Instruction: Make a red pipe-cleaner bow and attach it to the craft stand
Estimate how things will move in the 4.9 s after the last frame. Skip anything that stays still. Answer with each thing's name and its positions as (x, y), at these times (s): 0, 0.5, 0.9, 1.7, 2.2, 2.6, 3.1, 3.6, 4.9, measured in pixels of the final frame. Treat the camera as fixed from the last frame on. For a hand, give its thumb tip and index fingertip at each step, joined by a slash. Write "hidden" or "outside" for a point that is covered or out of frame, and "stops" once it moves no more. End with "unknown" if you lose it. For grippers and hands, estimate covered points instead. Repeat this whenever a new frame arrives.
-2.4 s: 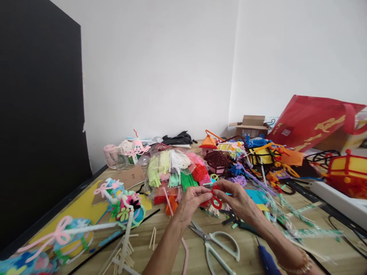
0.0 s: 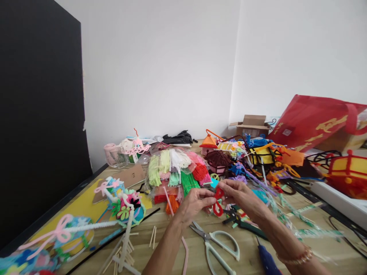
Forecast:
red pipe-cleaner bow: (217, 202) (213, 192) (208, 190) (209, 193) (208, 190) (208, 186) (208, 189) (205, 190) (208, 188)
left hand: (218, 199)/(219, 200) (208, 185)/(214, 191) (210, 188)/(212, 192) (218, 194)/(216, 199) (216, 193)/(212, 196) (209, 186)/(209, 188) (211, 188)/(211, 192) (211, 188)/(210, 192) (204, 182)/(210, 185)
right hand: (218, 184)/(219, 194) (218, 186)/(217, 187) (216, 189)/(214, 190) (214, 187)/(215, 194) (217, 184)/(216, 188) (220, 180)/(217, 185) (215, 184)/(218, 195) (211, 188)/(216, 200) (218, 181)/(215, 181)

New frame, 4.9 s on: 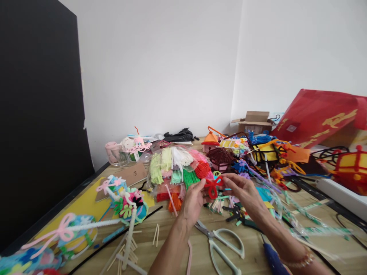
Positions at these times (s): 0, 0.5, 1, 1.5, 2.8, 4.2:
red pipe-cleaner bow: (212, 186) (199, 177) (192, 171) (187, 166) (199, 171) (201, 173)
white-handled scissors: (218, 241) (218, 241) (217, 243) hidden (227, 209) (225, 210)
left hand: (208, 180)/(214, 183) (197, 179)/(196, 179) (192, 174)/(189, 173) (186, 169)/(184, 169) (194, 169)/(197, 167) (201, 176)/(201, 177)
right hand: (222, 179)/(218, 179) (219, 196)/(220, 200) (234, 258)/(215, 238) unknown

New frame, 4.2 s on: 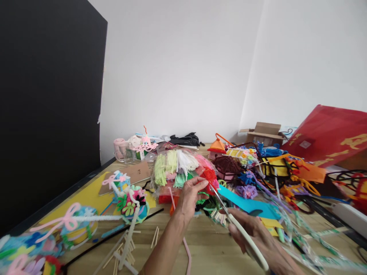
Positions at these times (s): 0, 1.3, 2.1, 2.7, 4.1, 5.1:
red pipe-cleaner bow: (209, 180) (209, 185) (215, 191) (225, 195) (225, 203) (228, 200)
white-handled scissors: (234, 222) (235, 222) (237, 221) (250, 211) (249, 215) (254, 208)
left hand: (209, 182)/(208, 184) (208, 183)/(206, 183) (216, 189)/(214, 190) (225, 193)/(221, 191) (231, 201)/(230, 201) (237, 201)/(231, 201)
right hand: (227, 224)/(218, 217) (229, 227)/(220, 214) (228, 225)/(222, 219) (237, 211)/(238, 199) (238, 212)/(238, 196) (241, 212)/(243, 199)

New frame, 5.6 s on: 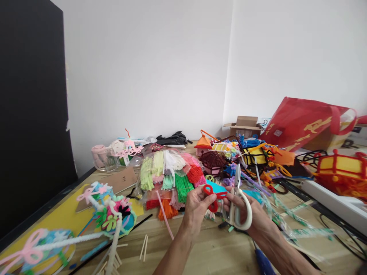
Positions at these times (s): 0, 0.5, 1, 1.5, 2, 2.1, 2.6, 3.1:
red pipe-cleaner bow: (213, 197) (206, 191) (210, 195) (183, 181) (189, 184) (189, 184) (203, 207) (201, 205)
white-handled scissors: (239, 200) (236, 200) (235, 200) (219, 224) (213, 250) (212, 250) (214, 259) (214, 259)
left hand: (220, 196)/(217, 194) (210, 190)/(208, 187) (209, 188)/(213, 189) (183, 180)/(183, 175) (189, 183)/(187, 181) (189, 183)/(188, 182) (197, 196)/(201, 201) (197, 208)/(201, 208)
right hand: (227, 194)/(227, 187) (225, 196)/(225, 191) (223, 201)/(225, 192) (221, 231)/(218, 228) (222, 257)/(211, 251) (219, 256)/(209, 248) (205, 214)/(208, 224) (204, 210)/(207, 220)

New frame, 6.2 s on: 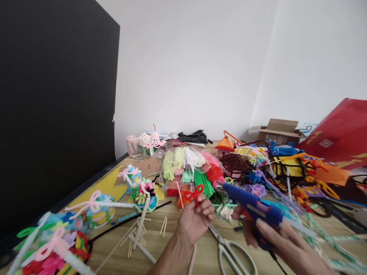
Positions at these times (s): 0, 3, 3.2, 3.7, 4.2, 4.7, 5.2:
red pipe-cleaner bow: (194, 196) (203, 194) (203, 195) (204, 193) (208, 190) stops
blue hot glue gun: (255, 209) (228, 218) (228, 221) (228, 225) (229, 221) (226, 223) (223, 226)
left hand: (202, 199)/(199, 203) (206, 193)/(212, 202) (207, 193)/(213, 203) (206, 190)/(207, 197) (205, 189)/(207, 190) stops
right hand: (253, 221)/(242, 222) (227, 229)/(231, 229) (231, 228)/(230, 231) (235, 231)/(230, 230) (237, 227)/(232, 224) (231, 229)/(227, 218) (239, 228)/(227, 220)

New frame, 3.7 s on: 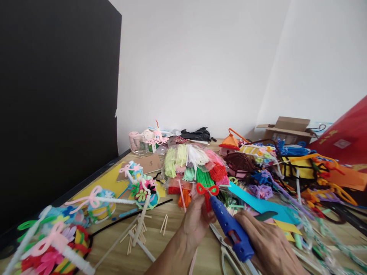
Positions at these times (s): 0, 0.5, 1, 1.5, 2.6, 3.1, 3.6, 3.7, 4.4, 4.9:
blue hot glue gun: (232, 229) (234, 225) (230, 226) (227, 229) (226, 229) (245, 221) (253, 212) (253, 212) (253, 203) (254, 202)
right hand: (241, 237)/(235, 234) (244, 232)/(237, 228) (236, 233)/(231, 220) (246, 233)/(231, 223) (239, 240)/(229, 219) (246, 234)/(248, 220) (251, 224)/(247, 219) (251, 225)/(247, 219) (251, 214)/(246, 224) (252, 211)/(249, 230)

